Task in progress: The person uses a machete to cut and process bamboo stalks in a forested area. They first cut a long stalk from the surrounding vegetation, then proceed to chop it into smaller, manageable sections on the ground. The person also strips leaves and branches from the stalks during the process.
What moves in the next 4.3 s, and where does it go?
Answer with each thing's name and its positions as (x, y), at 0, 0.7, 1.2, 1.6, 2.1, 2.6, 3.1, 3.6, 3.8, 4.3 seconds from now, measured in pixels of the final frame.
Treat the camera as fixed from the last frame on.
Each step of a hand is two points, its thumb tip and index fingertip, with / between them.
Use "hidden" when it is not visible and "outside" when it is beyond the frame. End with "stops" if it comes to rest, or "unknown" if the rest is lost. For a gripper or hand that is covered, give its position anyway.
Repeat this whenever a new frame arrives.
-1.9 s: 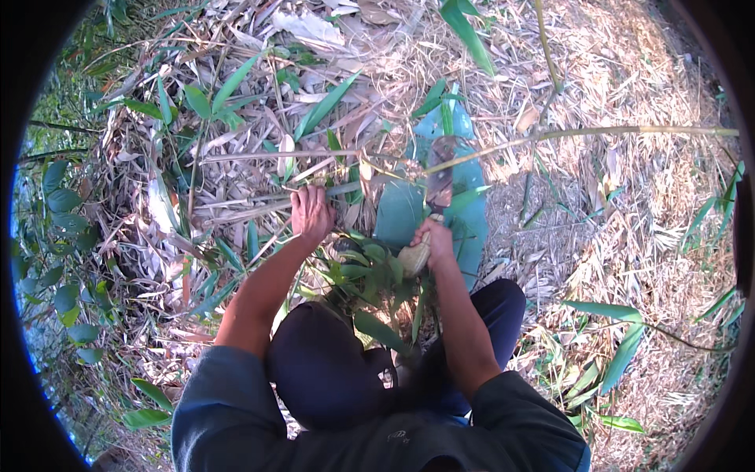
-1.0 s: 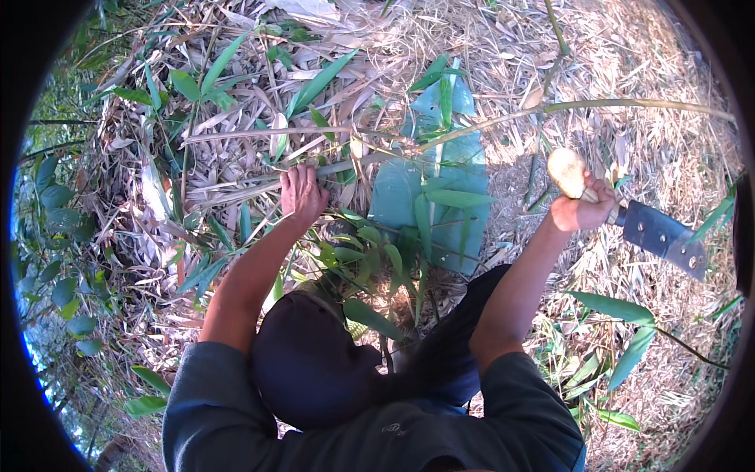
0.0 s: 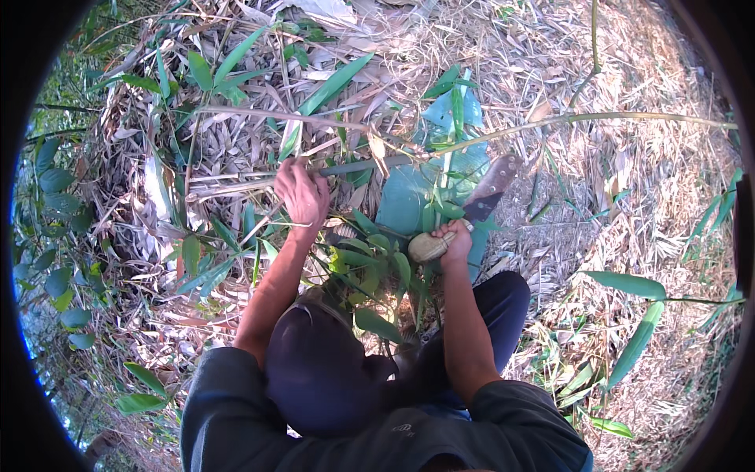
thick bamboo stalk: (309, 175) (281, 147) (274, 98) (290, 142) (305, 146) (318, 114) (254, 125) outside outside hidden
thin bamboo branch: (354, 127) (370, 107) (362, 67) (336, 91) (358, 109) (391, 114) (588, 250) (560, 299) (563, 304) (571, 273)
left hand: (317, 170)/(299, 162) (235, 128)/(257, 121) (208, 75)/(202, 98) (304, 134)/(304, 155) (291, 123)/(307, 133) (312, 83)/(319, 94) (251, 90)/(254, 108) outside unknown
right hand: (451, 224)/(452, 224) (453, 125)/(446, 104) (446, 76)/(428, 89) (404, 75)/(405, 94) (400, 73)/(365, 104) (394, 87)/(384, 109) (622, 249)/(608, 244) (587, 291)/(578, 278) (584, 297)/(577, 291) (592, 261)/(589, 248)

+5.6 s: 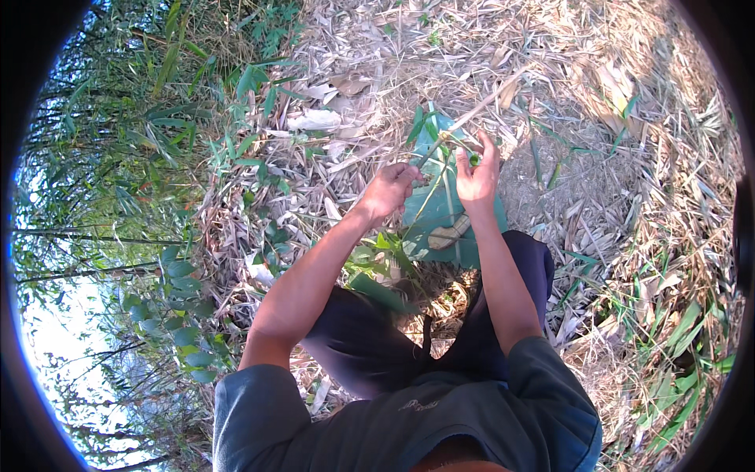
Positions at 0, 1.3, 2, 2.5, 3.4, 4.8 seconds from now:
machete with wooden handle: (458, 228) (467, 198) hidden hidden hidden hidden
thin bamboo branch: (427, 153) (301, 138) (101, 209) (97, 130) outside hidden
left hand: (415, 170)/(418, 180) (308, 145)/(319, 151) (96, 202)/(115, 214) (93, 123)/(112, 126) outside unknown
right hand: (463, 149)/(480, 136) (461, 228)/(469, 245) (718, 114)/(716, 145) unknown

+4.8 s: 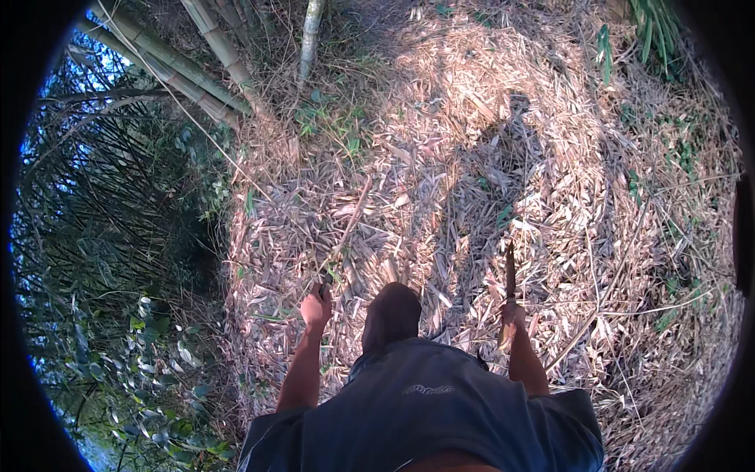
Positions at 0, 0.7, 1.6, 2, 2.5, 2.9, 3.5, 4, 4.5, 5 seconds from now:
machete with wooden handle: (510, 287) hidden (495, 146) (493, 139) (459, 78) (398, 24) (322, 1) outside stops
thin bamboo branch: (324, 277) (329, 252) (400, 110) (402, 88) (372, 25) outside outside stops
left hand: (326, 289)/(321, 287) (336, 254)/(336, 264) (400, 110)/(397, 114) (402, 88)/(399, 92) (367, 28)/(367, 27) outside outside stops
right hand: (498, 307)/(499, 311) (485, 220)/(485, 221) (498, 164)/(497, 164) (495, 149)/(494, 151) (462, 84)/(463, 85) (401, 32)/(402, 33) (339, 5)/(336, 5) outside stops

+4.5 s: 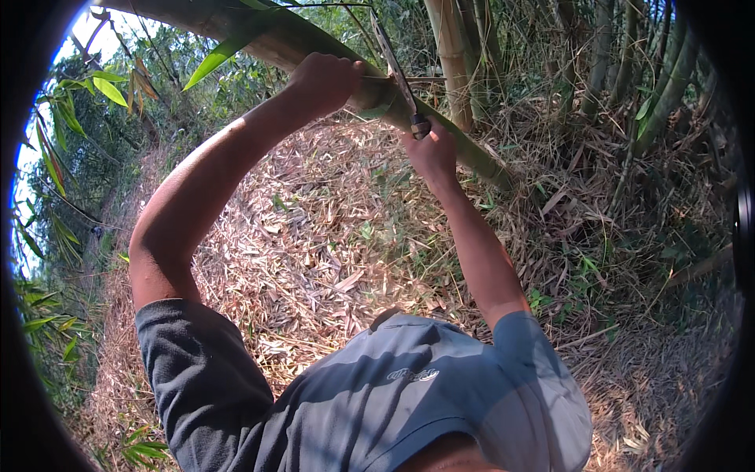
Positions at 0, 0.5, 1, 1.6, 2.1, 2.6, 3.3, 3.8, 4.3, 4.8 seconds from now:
machete with wooden handle: (401, 80) (389, 82) (399, 85) (449, 90) (397, 91) (501, 139) (508, 161) (492, 169) (468, 167) (453, 162)
thin bamboo branch: (375, 78) (362, 78) (370, 79) (369, 80) (378, 76) (377, 147) (413, 222) (403, 233) (402, 225) (385, 108)
left hand: (344, 80)/(345, 73) (340, 77)/(336, 76) (352, 72)/(339, 80) (344, 80)/(340, 82) (350, 74)/(344, 77) (353, 139)/(347, 164) (388, 204)/(387, 225) (402, 244)/(389, 231) (379, 236)/(390, 261) (376, 124)/(369, 122)
right hand: (409, 133)/(419, 131) (395, 137)/(407, 136) (394, 135)/(407, 135) (420, 134)/(428, 131) (415, 133)/(421, 135) (441, 181)/(448, 178) (429, 231)/(437, 211) (420, 232)/(426, 219) (428, 219)/(432, 213) (432, 217)/(439, 211)

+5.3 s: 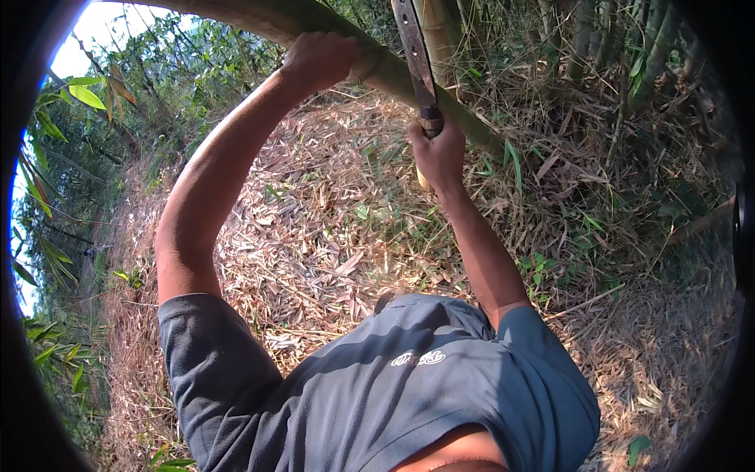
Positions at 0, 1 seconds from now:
machete with wooden handle: (422, 80) (406, 63)
right hand: (413, 125)/(423, 125) (392, 103)/(397, 111)

